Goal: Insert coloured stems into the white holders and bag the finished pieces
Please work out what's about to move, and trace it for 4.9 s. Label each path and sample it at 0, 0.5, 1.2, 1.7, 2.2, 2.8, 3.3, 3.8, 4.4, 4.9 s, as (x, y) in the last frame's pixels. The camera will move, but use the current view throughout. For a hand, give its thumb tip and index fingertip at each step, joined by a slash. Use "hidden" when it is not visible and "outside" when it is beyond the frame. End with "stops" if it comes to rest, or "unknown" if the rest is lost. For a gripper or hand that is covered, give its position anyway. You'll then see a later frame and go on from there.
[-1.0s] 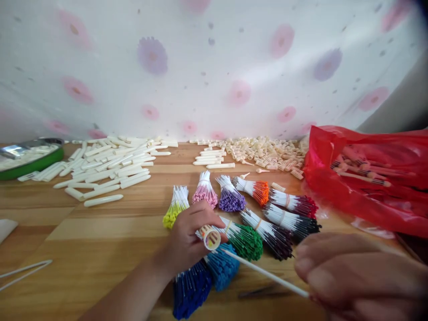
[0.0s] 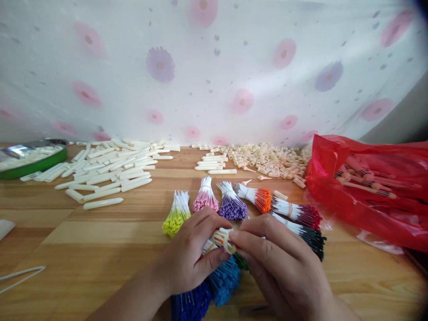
white slotted pen holder: (224, 239) (227, 235) (228, 232) (229, 232) (219, 229) (310, 263) (309, 237) (228, 216) (205, 226) (209, 243)
red-tipped stem: (229, 241) (227, 239) (228, 232) (229, 232) hidden hidden hidden hidden hidden hidden
black-tipped stem: hidden hidden hidden hidden hidden (299, 225) (362, 249) (265, 232) (252, 216) (246, 237)
left hand: (230, 251)/(232, 234) (224, 239)/(230, 224) (221, 233)/(226, 220) (221, 233)/(226, 222) (216, 231)/(218, 225) (305, 273)/(307, 241) (303, 239)/(302, 237) (252, 233)/(244, 247) (214, 223)/(217, 221) (227, 235)/(225, 240)
right hand: (244, 252)/(231, 245) (244, 234)/(240, 245) (241, 229)/(244, 241) (241, 231)/(242, 241) (310, 221)/(301, 222) (312, 229)/(307, 228) (389, 251)/(388, 262) (277, 237)/(263, 221) (278, 226)/(274, 220) unknown

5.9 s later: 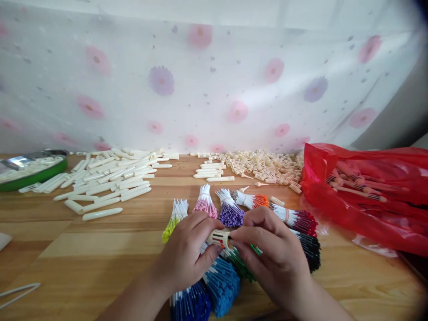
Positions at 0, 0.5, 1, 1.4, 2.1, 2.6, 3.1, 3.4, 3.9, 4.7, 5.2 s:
white slotted pen holder: (219, 238) (222, 232) (219, 227) (220, 227) (236, 265) (254, 272) (255, 260) (266, 264) (270, 272) (196, 228) (202, 232)
black-tipped stem: (226, 238) (220, 232) (218, 226) (219, 227) hidden hidden hidden hidden hidden hidden hidden
dark brown-tipped stem: hidden hidden hidden hidden hidden hidden (294, 263) (293, 253) (326, 271) (225, 231) (227, 236)
left hand: (221, 241)/(224, 232) (221, 233)/(219, 226) (215, 226)/(216, 219) (213, 225)/(215, 219) (223, 253)/(243, 242) (244, 267)/(263, 252) (254, 268)/(267, 251) (256, 260)/(279, 254) (255, 264)/(275, 263) (221, 235)/(220, 239) (224, 238)/(226, 244)
right hand: (239, 237)/(232, 239) (235, 231)/(232, 237) (228, 225)/(230, 230) (229, 226)/(231, 232) (292, 255)/(289, 263) (276, 252)/(277, 257) (317, 272)/(316, 280) (320, 265)/(324, 274) (348, 287)/(351, 293) (228, 236)/(223, 220) (234, 232)/(230, 231)

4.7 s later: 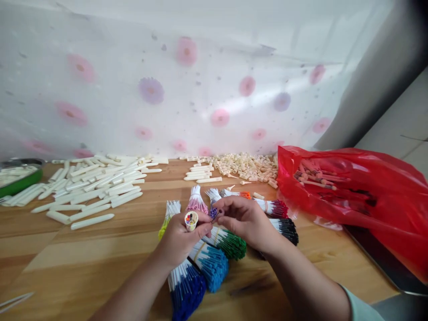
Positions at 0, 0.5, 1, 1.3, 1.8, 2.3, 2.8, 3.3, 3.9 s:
white slotted pen holder: (191, 221) (196, 224) (201, 233) (203, 237) (208, 230) (209, 224) (212, 223) (213, 221) (219, 230)
dark brown-tipped stem: (215, 218) (217, 223) (238, 239) (228, 236) (225, 230) (217, 222) (211, 222) (211, 221) hidden
left hand: (213, 224)/(212, 228) (215, 227)/(217, 232) (218, 233)/(216, 233) (219, 229)/(214, 238) (221, 232)/(216, 230) (214, 228)/(210, 224) (212, 221)/(207, 221) (208, 219)/(205, 222) (214, 231)/(216, 231)
right hand: (218, 222)/(214, 210) (222, 220)/(219, 219) (246, 256)/(249, 246) (236, 248)/(233, 242) (234, 240)/(229, 235) (227, 226)/(218, 223) (223, 222)/(221, 226) (220, 219)/(221, 226) (270, 242)/(265, 244)

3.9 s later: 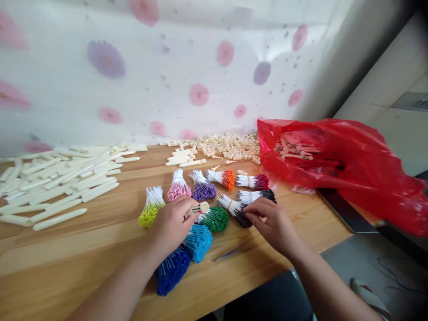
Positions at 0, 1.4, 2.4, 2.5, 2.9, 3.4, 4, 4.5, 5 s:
white slotted pen holder: (199, 209) (196, 220) (180, 207) (178, 213) (182, 216) (185, 218) (183, 212) (181, 214) (184, 216)
green-tipped stem: hidden (216, 228) (199, 192) (199, 194) (201, 204) (189, 211) stops
left hand: (194, 211)/(197, 210) (199, 220)/(201, 223) (191, 208)/(195, 201) (192, 210)/(196, 204) (195, 212)/(196, 214) (194, 213)/(197, 215) (188, 207)/(188, 210) (191, 208)/(187, 216) (193, 210)/(189, 220)
right hand: (248, 212)/(244, 215) (237, 221)/(235, 227) (216, 189)/(210, 188) unknown

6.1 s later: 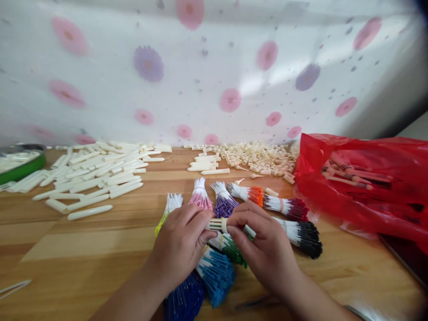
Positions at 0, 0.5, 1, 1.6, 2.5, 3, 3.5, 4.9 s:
white slotted pen holder: (217, 225) (216, 225) (207, 235) (209, 230) (185, 214) (188, 226) (194, 235) (210, 225)
light blue-tipped stem: hidden hidden hidden hidden (210, 217) (218, 236) (272, 273) (217, 228)
left hand: (215, 231)/(214, 219) (214, 227)/(214, 217) (208, 252)/(205, 248) (206, 244)/(202, 248) (209, 225)/(202, 234) (214, 243)/(211, 245) (214, 233)/(205, 239) (209, 231)/(214, 214)
right hand: (231, 225)/(227, 234) (236, 222)/(230, 225) (225, 269)/(226, 269) (240, 262)/(238, 269) (219, 222)/(214, 204) (222, 238)/(218, 240) (292, 311)/(312, 309) (227, 229)/(222, 233)

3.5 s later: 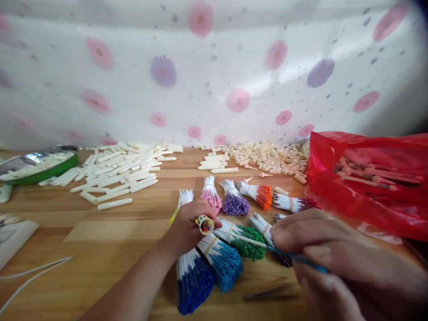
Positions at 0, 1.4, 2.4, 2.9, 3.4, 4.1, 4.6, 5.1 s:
white slotted pen holder: (205, 224) (220, 216) (220, 210) (211, 211) (215, 224) (212, 223) (200, 211) (201, 229)
light blue-tipped stem: (274, 250) (226, 217) (219, 211) hidden hidden hidden hidden hidden
dark blue-tipped stem: hidden hidden hidden hidden hidden (227, 292) (221, 221) (230, 214)
left hand: (223, 223)/(215, 229) (218, 221)/(223, 207) (217, 213)/(216, 204) (210, 220)/(206, 217) (205, 235)/(203, 231) (208, 237)/(207, 239) (218, 229)/(214, 234) (221, 222)/(220, 224)
right hand: (292, 283)/(306, 273) (235, 219)/(231, 222) (232, 212)/(230, 216) (211, 286)/(211, 285) (196, 284)/(202, 282) (258, 297)/(256, 312) (228, 224)/(222, 218) (242, 212)/(239, 214)

